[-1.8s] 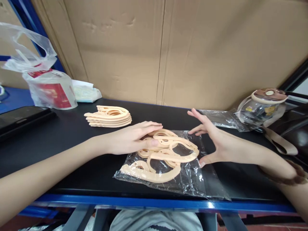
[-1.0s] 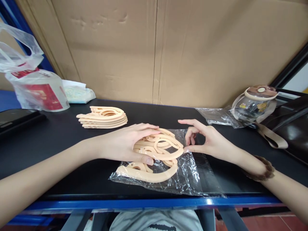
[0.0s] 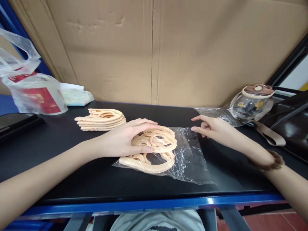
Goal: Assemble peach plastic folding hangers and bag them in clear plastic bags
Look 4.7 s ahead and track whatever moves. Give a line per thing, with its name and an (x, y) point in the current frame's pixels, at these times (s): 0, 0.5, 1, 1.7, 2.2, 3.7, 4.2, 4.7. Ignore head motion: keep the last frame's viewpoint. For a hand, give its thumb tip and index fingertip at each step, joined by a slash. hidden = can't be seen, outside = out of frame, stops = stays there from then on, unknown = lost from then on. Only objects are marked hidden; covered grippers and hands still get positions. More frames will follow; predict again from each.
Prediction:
clear plastic bag filled with peach hangers: (159, 153) (160, 156) (166, 156) (168, 155) (168, 158) (166, 158) stops
left hand: (153, 151)/(161, 129) (155, 138)/(151, 143) (150, 122)/(148, 115) (148, 122)/(155, 123) (146, 133)/(149, 137) (142, 145)/(160, 140) (140, 136)/(155, 137) (137, 134)/(145, 132)
right hand: (192, 128)/(191, 124) (191, 121)/(187, 117) (187, 133)/(185, 117) (190, 130)/(186, 129) (191, 140)/(183, 140) (189, 146)/(172, 144) (189, 145)/(173, 142) (194, 140)/(192, 147)

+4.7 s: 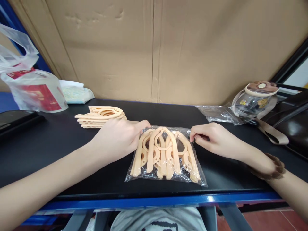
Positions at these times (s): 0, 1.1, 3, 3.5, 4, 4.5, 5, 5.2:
clear plastic bag filled with peach hangers: (166, 155) (164, 121) (159, 107) stops
clear plastic bag: (219, 114) (219, 114) (211, 111) (189, 147) (152, 154) (152, 160) (155, 163) (155, 163)
peach plastic folding hanger: (103, 111) (103, 111) (103, 111) (106, 111) (114, 110) (115, 106) (171, 112) (176, 118)
stack of peach folding hangers: (100, 119) (100, 119) (100, 119) (104, 118) (111, 117) stops
left hand: (138, 132)/(145, 130) (148, 126)/(160, 126) (88, 126)/(100, 97) (95, 124)/(108, 103) (103, 120)/(115, 100) (103, 112)/(112, 100) (169, 129)/(168, 104) (173, 134)/(170, 108)
right hand: (196, 138)/(193, 145) (190, 123)/(188, 125) (213, 112)/(216, 120) (184, 170)/(184, 170) (156, 192)/(144, 157) (182, 122)/(177, 123) (175, 131)/(170, 104) (180, 137)/(174, 108)

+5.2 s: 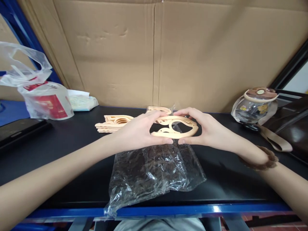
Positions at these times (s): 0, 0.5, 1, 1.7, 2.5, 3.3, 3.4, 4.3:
clear plastic bag: (154, 172) (152, 167) (153, 171) (153, 176) (152, 174) (157, 173) (158, 172) (160, 171)
peach plastic folding hanger: (174, 126) (194, 135) (175, 145) (166, 146) (154, 147) (149, 148) stops
left hand: (172, 142)/(170, 115) (160, 128)/(162, 131) (160, 123)/(163, 133) (158, 167)/(173, 138) (161, 167)/(174, 139) (147, 164)/(162, 144) (147, 162)/(163, 143) (130, 187)/(157, 136)
right hand: (179, 144)/(174, 117) (202, 142)/(189, 128) (181, 157)/(170, 129) (179, 156)/(170, 133) (167, 151)/(165, 131) (170, 146)/(167, 124) (169, 146)/(167, 124) (178, 156)/(173, 124)

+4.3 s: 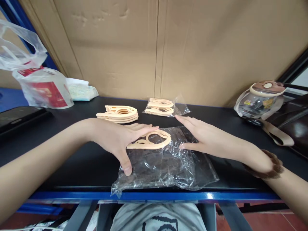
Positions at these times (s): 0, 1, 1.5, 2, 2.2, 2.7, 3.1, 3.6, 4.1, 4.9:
clear plastic bag: (163, 160) (166, 155) (166, 155) (166, 155) (166, 155) (166, 155) (166, 155) (165, 155) (163, 146) (164, 155)
peach plastic folding hanger: (150, 139) (153, 134) stops
peach plastic folding hanger: (119, 110) (119, 110) (119, 110) (121, 107) (131, 101) (180, 125) (204, 124) (222, 144) (224, 152) (191, 125)
left hand: (132, 175)/(159, 127) (126, 181)/(160, 125) (121, 120)/(128, 96) (118, 111)/(115, 100) (128, 106)/(124, 93) (175, 143)/(173, 113) (173, 159)/(174, 115) (169, 168)/(176, 134) (164, 154)/(169, 130) (206, 149)/(197, 146)
right hand: (180, 147)/(175, 115) (202, 183)/(182, 135) (191, 132)/(190, 124) (188, 126)/(189, 123) (187, 124)/(187, 118) (182, 143)/(182, 102) (206, 132)/(197, 103) (219, 138)/(202, 124) (223, 160)/(203, 136) (181, 131)/(180, 106)

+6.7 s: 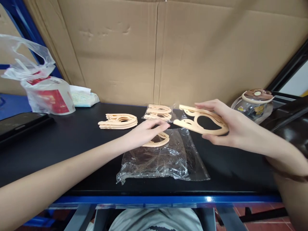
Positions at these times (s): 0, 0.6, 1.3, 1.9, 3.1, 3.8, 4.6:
peach plastic folding hanger: (202, 121) (196, 156) (193, 155) (198, 148) (172, 124) (175, 126) (175, 141)
left hand: (171, 125)/(172, 129) (169, 146)/(169, 132) (170, 168)/(173, 137) (173, 163)/(173, 137) (171, 120)/(171, 125) (176, 126)/(174, 122) (175, 153)/(167, 151)
right hand: (204, 137)/(194, 110) (211, 167)/(183, 146) (209, 165)/(189, 148) (211, 155)/(194, 137) (183, 130)/(181, 120) (183, 130)/(177, 131) (182, 161)/(169, 126)

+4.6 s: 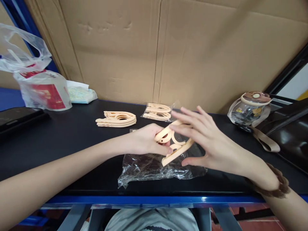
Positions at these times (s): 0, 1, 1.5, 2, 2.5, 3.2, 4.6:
clear plastic bag: (156, 162) (161, 157) (160, 156) (160, 157) (159, 158) (158, 156) (157, 157)
peach plastic folding hanger: (175, 141) (199, 147) (193, 148) (183, 150) (183, 155) (181, 154) (163, 160)
left hand: (175, 153)/(167, 150) (165, 139)/(169, 136) (167, 140)/(169, 136) (165, 140)/(170, 136) (165, 143)/(170, 140) (177, 166)/(173, 135) (174, 177)/(178, 139)
right hand: (181, 161)/(169, 125) (202, 158)/(187, 124) (194, 157)/(177, 132) (187, 146)/(185, 147) (189, 155)/(180, 154) (189, 166)/(177, 147) (174, 165)/(177, 151)

